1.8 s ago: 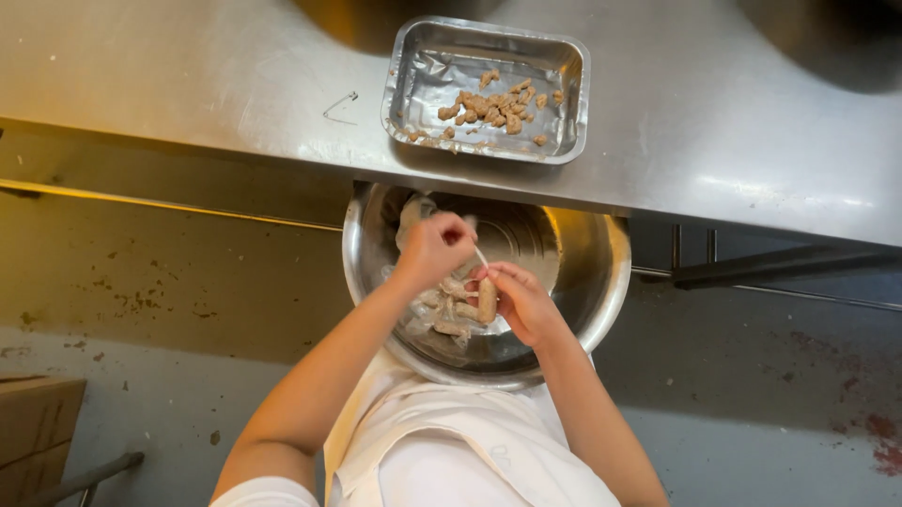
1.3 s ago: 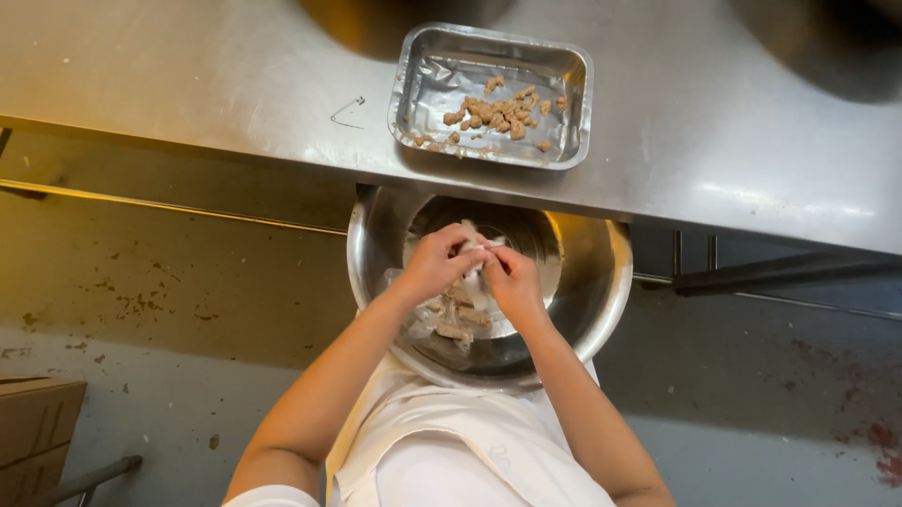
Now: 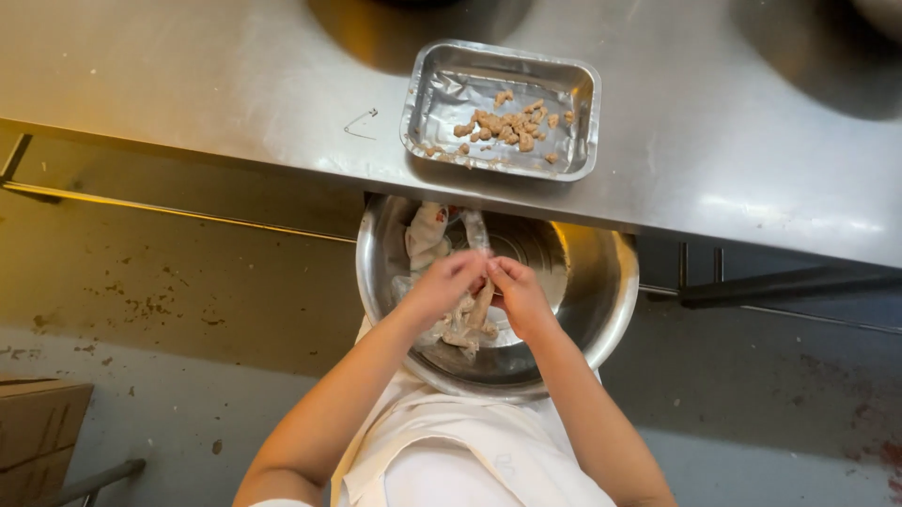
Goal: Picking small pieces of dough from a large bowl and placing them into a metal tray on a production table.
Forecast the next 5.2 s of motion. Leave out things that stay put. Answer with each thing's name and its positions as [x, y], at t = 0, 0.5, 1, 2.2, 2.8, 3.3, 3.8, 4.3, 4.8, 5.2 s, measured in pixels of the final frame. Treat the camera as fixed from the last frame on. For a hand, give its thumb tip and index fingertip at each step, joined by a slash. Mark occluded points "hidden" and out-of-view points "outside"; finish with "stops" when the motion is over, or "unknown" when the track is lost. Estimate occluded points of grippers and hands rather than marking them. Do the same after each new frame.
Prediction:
white wiping cloth: [426, 234] [426, 234] [426, 234] [426, 234] [426, 234] [426, 234] [439, 233] [472, 255] [451, 231] [451, 231]
plastic-wrapped dough roll: [481, 301] [495, 317] hidden [476, 302] [484, 301] [487, 306] [499, 307] [473, 288] hidden hidden
left hand: [485, 257]/[491, 267] [427, 213]/[431, 197] [507, 299]/[500, 296] [476, 269]/[482, 287] [484, 303]/[481, 304] [483, 308]/[482, 308] [439, 260]/[435, 257] [456, 244]/[465, 254] [442, 280]/[454, 266] [469, 348]/[465, 344]
right hand: [488, 263]/[481, 268] [495, 289]/[485, 298] [515, 302]/[514, 311] [495, 280]/[491, 281] [493, 299]/[497, 289] [493, 313]/[487, 304] [510, 286]/[499, 288] [475, 290]/[465, 293] [478, 321]/[478, 322] [499, 302]/[503, 289]

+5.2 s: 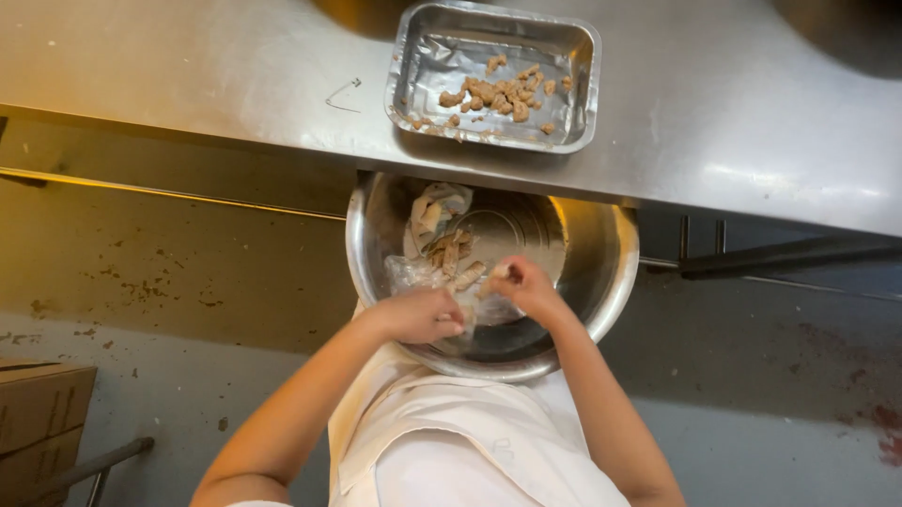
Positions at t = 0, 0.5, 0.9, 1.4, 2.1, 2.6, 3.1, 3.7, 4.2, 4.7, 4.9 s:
plastic-wrapped dough roll: [490, 283] [504, 274] [487, 278] [498, 287] [486, 278] [490, 277] [498, 294] [587, 297] [474, 248] [481, 280] [483, 289]
left hand: [464, 332]/[460, 327] [524, 278]/[529, 271] [493, 242]/[492, 266] [351, 162]/[359, 164] [480, 230]/[480, 238] [351, 80]/[359, 57] [486, 288]/[485, 284] [424, 162]/[445, 106] [477, 263]/[482, 279] [492, 282]/[492, 271] [479, 289]/[481, 288]
right hand: [495, 284]/[499, 271] [511, 297]/[504, 286] [495, 283]/[486, 297] [517, 265]/[505, 268] [510, 250]/[505, 252] [510, 267]/[497, 280] [497, 289]/[490, 302] [591, 286]/[577, 286] [510, 237]/[502, 240] [499, 278]/[498, 272] [489, 290]/[484, 286]

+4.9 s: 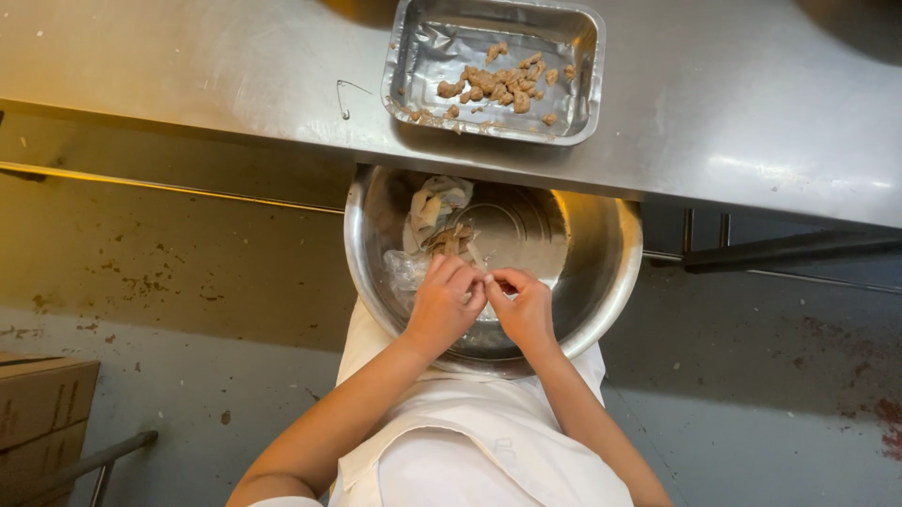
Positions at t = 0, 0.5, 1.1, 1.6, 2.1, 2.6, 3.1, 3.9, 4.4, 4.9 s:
white wiping cloth: [435, 208] [435, 208] [448, 199] [497, 245] [426, 218] stops
plastic-wrapped dough roll: [482, 282] [476, 287] [504, 286] [499, 273] hidden hidden hidden hidden hidden hidden
plastic-wrapped dough roll: hidden hidden hidden hidden hidden [492, 296] [507, 319] [546, 302] [613, 302] [514, 281]
left hand: [478, 282]/[481, 281] [482, 288]/[480, 282] [433, 219]/[434, 200] [489, 236]/[489, 248] [458, 309]/[474, 277] [501, 285]/[495, 289] [485, 212]/[491, 230] [544, 291]/[539, 290] [510, 178]/[524, 135] [504, 246]/[513, 256]
right hand: [488, 283]/[484, 279] [484, 293]/[484, 287] [516, 260]/[504, 262] [497, 270]/[489, 259] [484, 300]/[492, 290] [530, 247]/[514, 243] [509, 276]/[503, 286] [556, 299]/[552, 308] [622, 292]/[608, 299] [539, 260]/[531, 258]

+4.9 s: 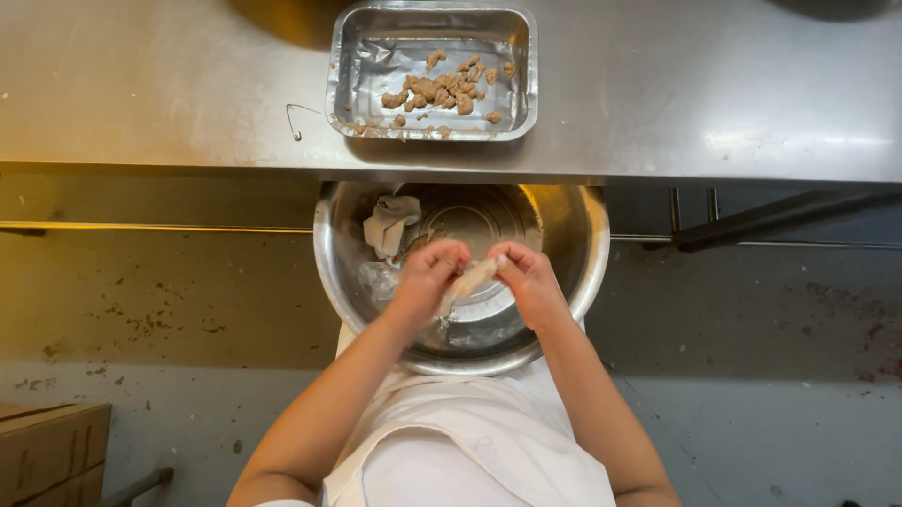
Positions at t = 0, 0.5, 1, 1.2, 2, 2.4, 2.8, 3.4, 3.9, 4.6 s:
white wiping cloth: [390, 225] [390, 225] [390, 225] [390, 225] [390, 225] [390, 225] [387, 213] [442, 250] [408, 248] [408, 248]
plastic-wrapped dough roll: [472, 279] [475, 261] [475, 264] [485, 262] [465, 305] [460, 291] [460, 310] [458, 275] hidden hidden
left hand: [459, 246]/[470, 255] [471, 268]/[472, 251] [435, 177]/[448, 165] [447, 201]/[453, 196] [465, 308]/[461, 303] [461, 290]/[462, 288] [413, 236]/[417, 232] [434, 234]/[441, 244] [432, 288]/[441, 260] [437, 307]/[443, 297]
right hand: [494, 256]/[484, 255] [498, 263]/[494, 257] [504, 262]/[503, 258] [510, 263]/[507, 260] [467, 305]/[471, 295] [466, 292]/[463, 284] [462, 283]/[453, 285] [455, 267]/[448, 265] [454, 265]/[451, 262] [445, 326]/[463, 326]

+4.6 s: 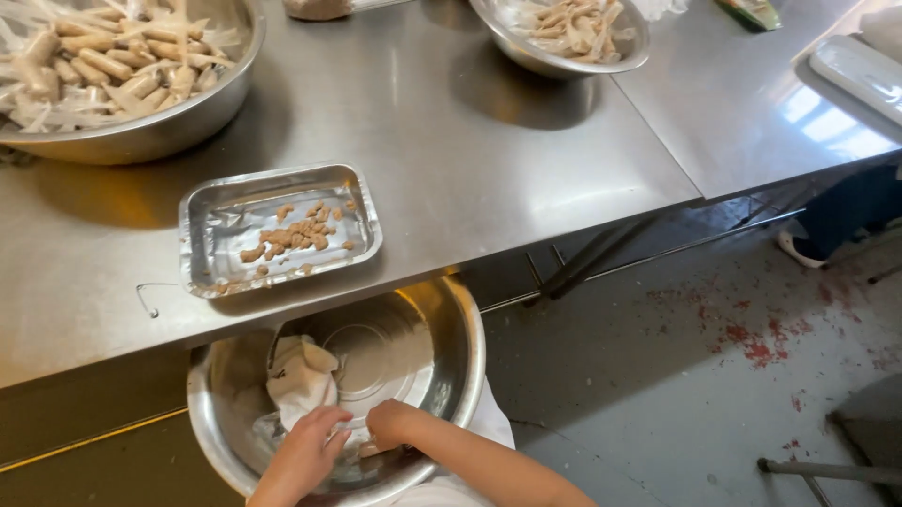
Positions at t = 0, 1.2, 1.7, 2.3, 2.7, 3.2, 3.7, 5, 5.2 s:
open safety pin: [149, 297] [149, 297] [149, 297] [149, 297] [149, 297] [149, 297] [149, 297] [156, 346] [232, 361]
plastic-wrapped dough roll: [369, 449] [365, 452] [353, 465] [359, 449] [390, 410] [430, 359] [388, 368] [362, 373] [359, 377]
left hand: [348, 433]/[351, 421] [334, 402]/[359, 399] [292, 391]/[310, 409] [246, 399]/[236, 380] [380, 425]/[381, 385] [367, 322]/[363, 318] [374, 382]/[352, 336] [148, 351]/[150, 333] [220, 355]/[231, 349]
right hand: [365, 451]/[384, 443] [349, 415]/[333, 424] [335, 430]/[337, 454] [348, 426]/[348, 446] [377, 407]/[378, 422] [430, 364]/[426, 379] [389, 373]/[388, 378] [382, 343]/[371, 349] [381, 343]/[371, 352]

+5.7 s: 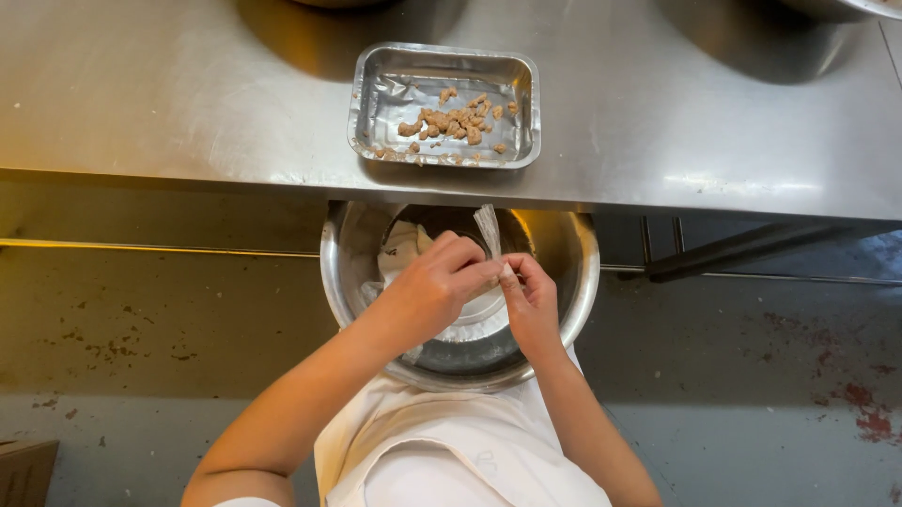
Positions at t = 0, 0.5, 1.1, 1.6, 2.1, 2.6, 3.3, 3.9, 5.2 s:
white wiping cloth: [403, 251] [403, 251] [403, 251] [403, 251] [403, 251] [504, 291] [478, 247] stops
open safety pin: [347, 175] [315, 132] [312, 143] stops
plastic-wrapped dough roll: [498, 276] [479, 299] [468, 308] [457, 321] [475, 333] [516, 295] [493, 291] hidden hidden
left hand: [484, 271]/[498, 272] [339, 160]/[334, 143] [463, 315]/[462, 316] [458, 324]/[459, 319] [460, 271]/[463, 266] [508, 296]/[505, 268] [489, 300]/[500, 275] [423, 318]/[426, 308] [470, 314]/[470, 310]
right hand: [502, 264]/[492, 268] [505, 287]/[495, 286] [475, 309]/[472, 300] [464, 323]/[463, 323] [478, 306]/[470, 311] [510, 287]/[503, 292] [513, 290]/[507, 280] [464, 285]/[457, 292] [482, 318]/[483, 328]

